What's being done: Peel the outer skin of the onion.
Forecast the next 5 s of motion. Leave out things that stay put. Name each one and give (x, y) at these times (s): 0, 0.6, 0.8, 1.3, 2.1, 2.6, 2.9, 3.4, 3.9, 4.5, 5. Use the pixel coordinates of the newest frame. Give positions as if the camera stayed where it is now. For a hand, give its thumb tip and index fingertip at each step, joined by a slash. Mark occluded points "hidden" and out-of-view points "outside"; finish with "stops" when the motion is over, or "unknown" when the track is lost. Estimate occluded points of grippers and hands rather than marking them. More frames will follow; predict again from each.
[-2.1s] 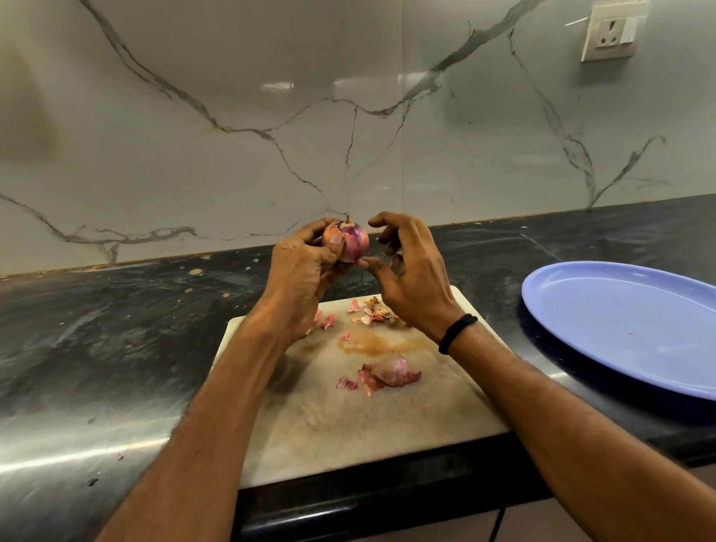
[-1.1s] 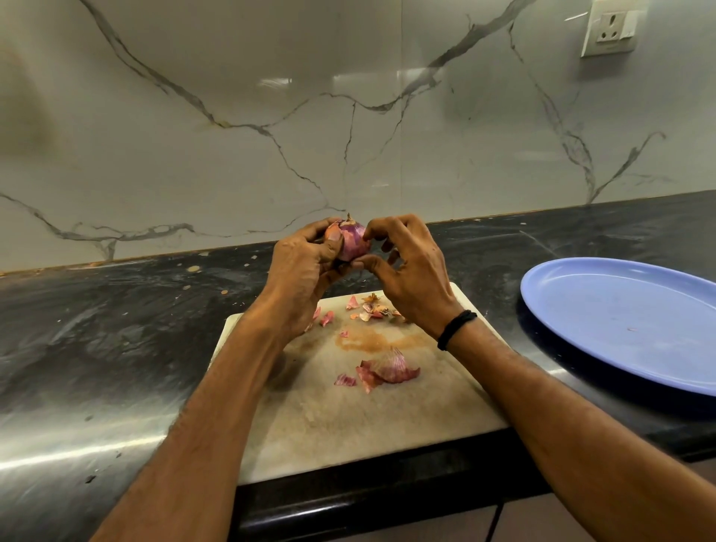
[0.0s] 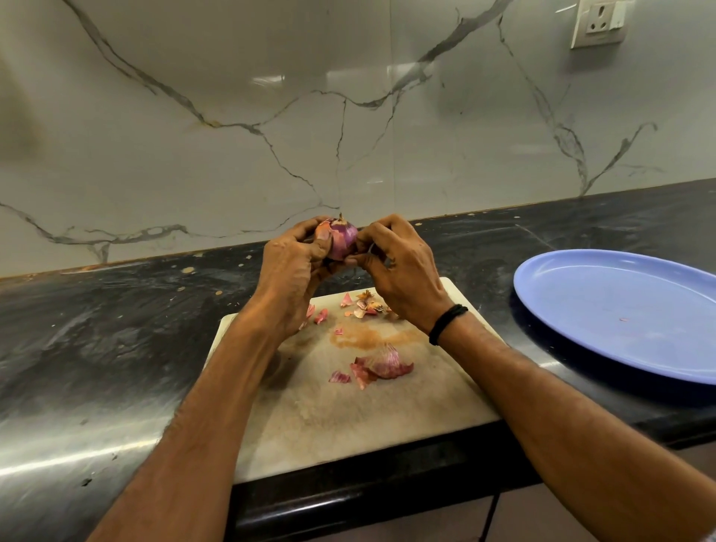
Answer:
small red onion: (338, 238) (338, 236) (339, 239) (336, 235) (336, 238) (331, 233) (324, 227) (335, 242) (351, 240) (350, 245) (342, 246)
left hand: (325, 236)/(332, 221) (321, 230)/(331, 220) (326, 230)/(333, 221) (320, 226)/(325, 220) (326, 228)/(328, 220) (313, 222)/(326, 223) (293, 210)/(317, 225) (308, 227)/(333, 235) (331, 216)/(349, 234) (329, 225)/(344, 237) (321, 228)/(331, 250)
right hand: (352, 254)/(363, 245) (350, 250)/(362, 221) (354, 245)/(360, 231) (366, 245)/(365, 244) (359, 244)/(362, 232) (357, 252)/(358, 249) (359, 261)/(358, 261) (341, 253)/(358, 216) (342, 259)/(364, 223) (337, 276)/(361, 234) (335, 273)/(352, 230)

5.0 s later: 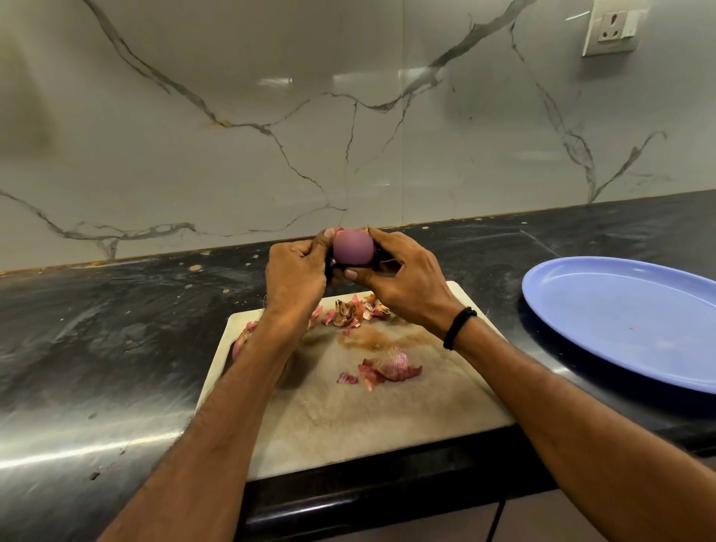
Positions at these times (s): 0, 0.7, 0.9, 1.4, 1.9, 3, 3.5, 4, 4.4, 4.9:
small red onion: (352, 247) (358, 254) (362, 255) (355, 254) (364, 253) (369, 251) (380, 243) (378, 246) (390, 240) (384, 241)
left hand: (332, 228)/(341, 251) (355, 238)/(353, 226) (349, 235)/(349, 225) (335, 235)/(339, 230) (361, 249)/(359, 233) (330, 263)/(334, 258) (343, 286)/(348, 287) (361, 250)/(359, 229) (361, 288)/(369, 286) (377, 259)/(361, 220)
right hand: (345, 274)/(362, 231) (354, 277)/(365, 228) (347, 275)/(362, 232) (349, 272)/(361, 237) (350, 276)/(366, 233) (364, 254)/(368, 239) (395, 241)/(378, 245) (391, 238)/(372, 245) (408, 231)/(383, 239) (401, 226)/(366, 247)

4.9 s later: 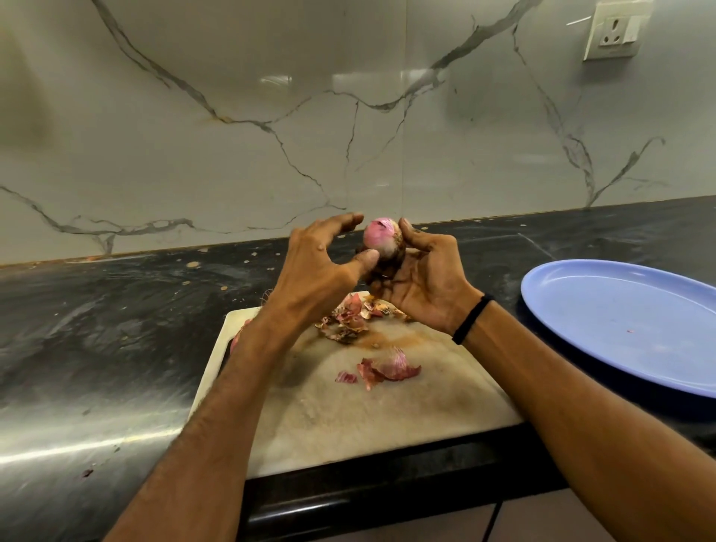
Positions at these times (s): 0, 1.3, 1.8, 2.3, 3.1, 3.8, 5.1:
small red onion: (384, 240) (359, 247) (358, 247) (355, 245) (349, 243) (351, 243) (359, 245)
left hand: (377, 258)/(362, 218) (348, 229)/(360, 228) (354, 227)/(355, 224) (343, 225)/(351, 234) (365, 238)/(353, 229) (335, 227)/(362, 241) (363, 254)/(339, 208)
right hand: (402, 225)/(366, 246) (360, 270)/(372, 227) (362, 266)/(368, 231) (360, 261)/(374, 252) (373, 248)/(376, 239) (416, 236)/(414, 231) (352, 274)/(368, 226)

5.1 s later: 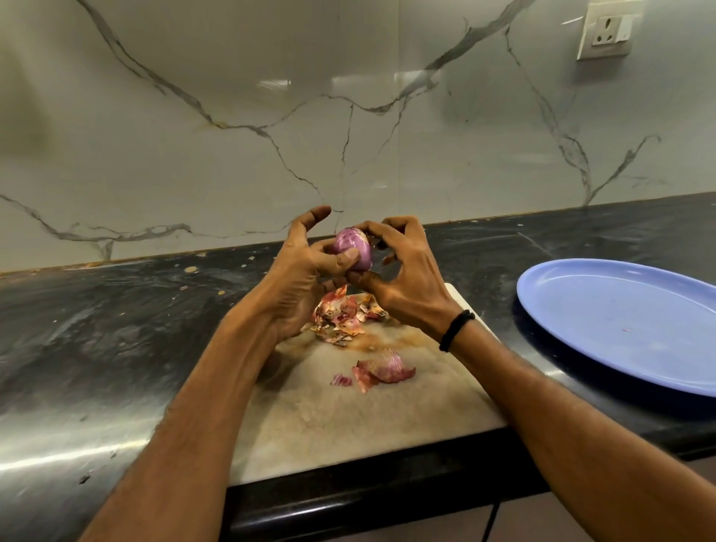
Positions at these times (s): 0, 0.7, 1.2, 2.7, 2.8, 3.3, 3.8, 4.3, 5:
left hand: (356, 257)/(333, 212) (353, 248)/(328, 212) (352, 241)/(351, 223) (347, 247)/(350, 219) (347, 246)/(350, 219) (346, 241)/(349, 221) (343, 243)/(349, 222) (354, 253)/(354, 226) (362, 267)/(358, 233)
right hand: (346, 277)/(361, 229) (348, 272)/(374, 212) (352, 268)/(368, 213) (358, 254)/(365, 230) (361, 249)/(369, 237) (376, 241)/(379, 234) (361, 246)/(369, 227) (377, 244)/(394, 211) (382, 252)/(397, 215)

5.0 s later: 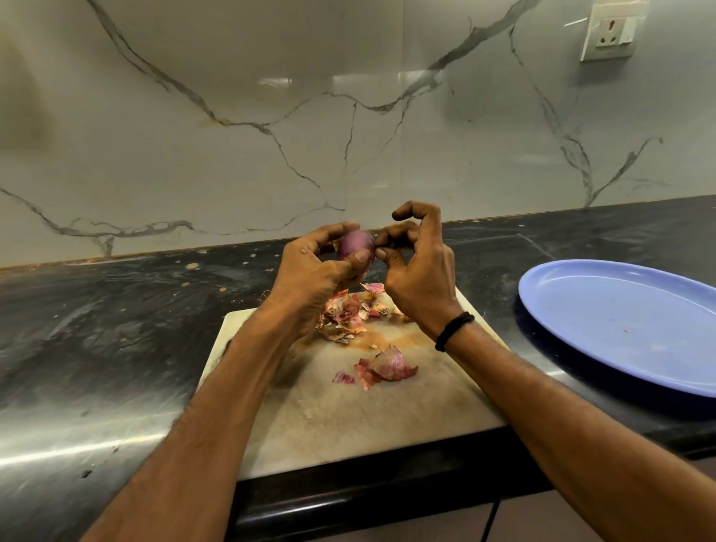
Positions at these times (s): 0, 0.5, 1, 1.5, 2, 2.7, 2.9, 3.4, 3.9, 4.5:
small red onion: (357, 249) (351, 242) (353, 242) (350, 248) (352, 246) (342, 248) (339, 258) (352, 254) (376, 237) (373, 250)
left hand: (365, 265)/(361, 231) (351, 239)/(352, 229) (343, 234)/(356, 229) (344, 227)/(359, 239) (341, 222)/(356, 239) (328, 215)/(348, 254) (334, 213)/(355, 266) (326, 199)/(328, 239) (361, 239)/(349, 222) (359, 248)/(347, 232)
right hand: (385, 250)/(401, 213) (386, 255)/(393, 222) (375, 238)/(375, 230) (370, 245)/(365, 229) (384, 240)/(373, 232) (344, 265)/(368, 195) (335, 297)/(343, 228) (334, 290)/(353, 229) (350, 258)/(386, 222) (347, 274)/(380, 239)

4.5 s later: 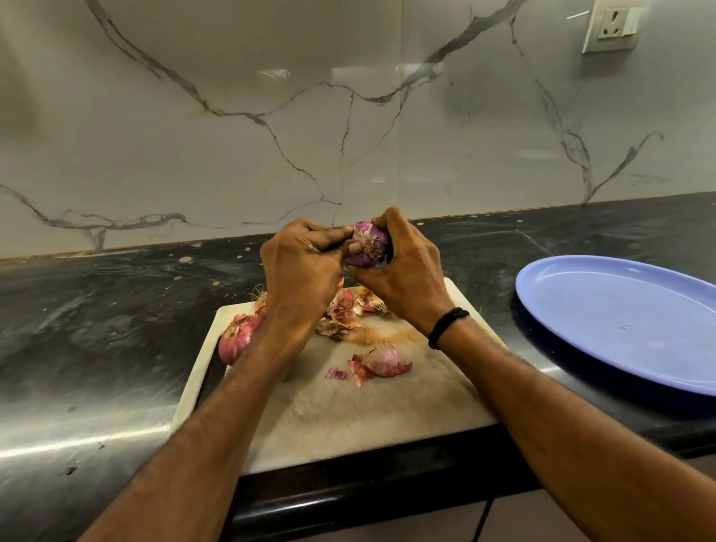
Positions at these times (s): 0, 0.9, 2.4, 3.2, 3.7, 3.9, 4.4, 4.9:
left hand: (353, 242)/(341, 225) (355, 228)/(342, 222) (342, 238)/(332, 241) (359, 241)/(348, 234) (353, 239)/(343, 233) (351, 237)/(341, 233) (351, 234)/(342, 225) (341, 231)/(330, 214)
right hand: (341, 268)/(375, 233) (356, 255)/(377, 228) (355, 269)/(365, 236) (355, 266)/(375, 236) (355, 266)/(376, 237) (354, 265)/(377, 236) (352, 259)/(381, 229) (344, 269)/(363, 216)

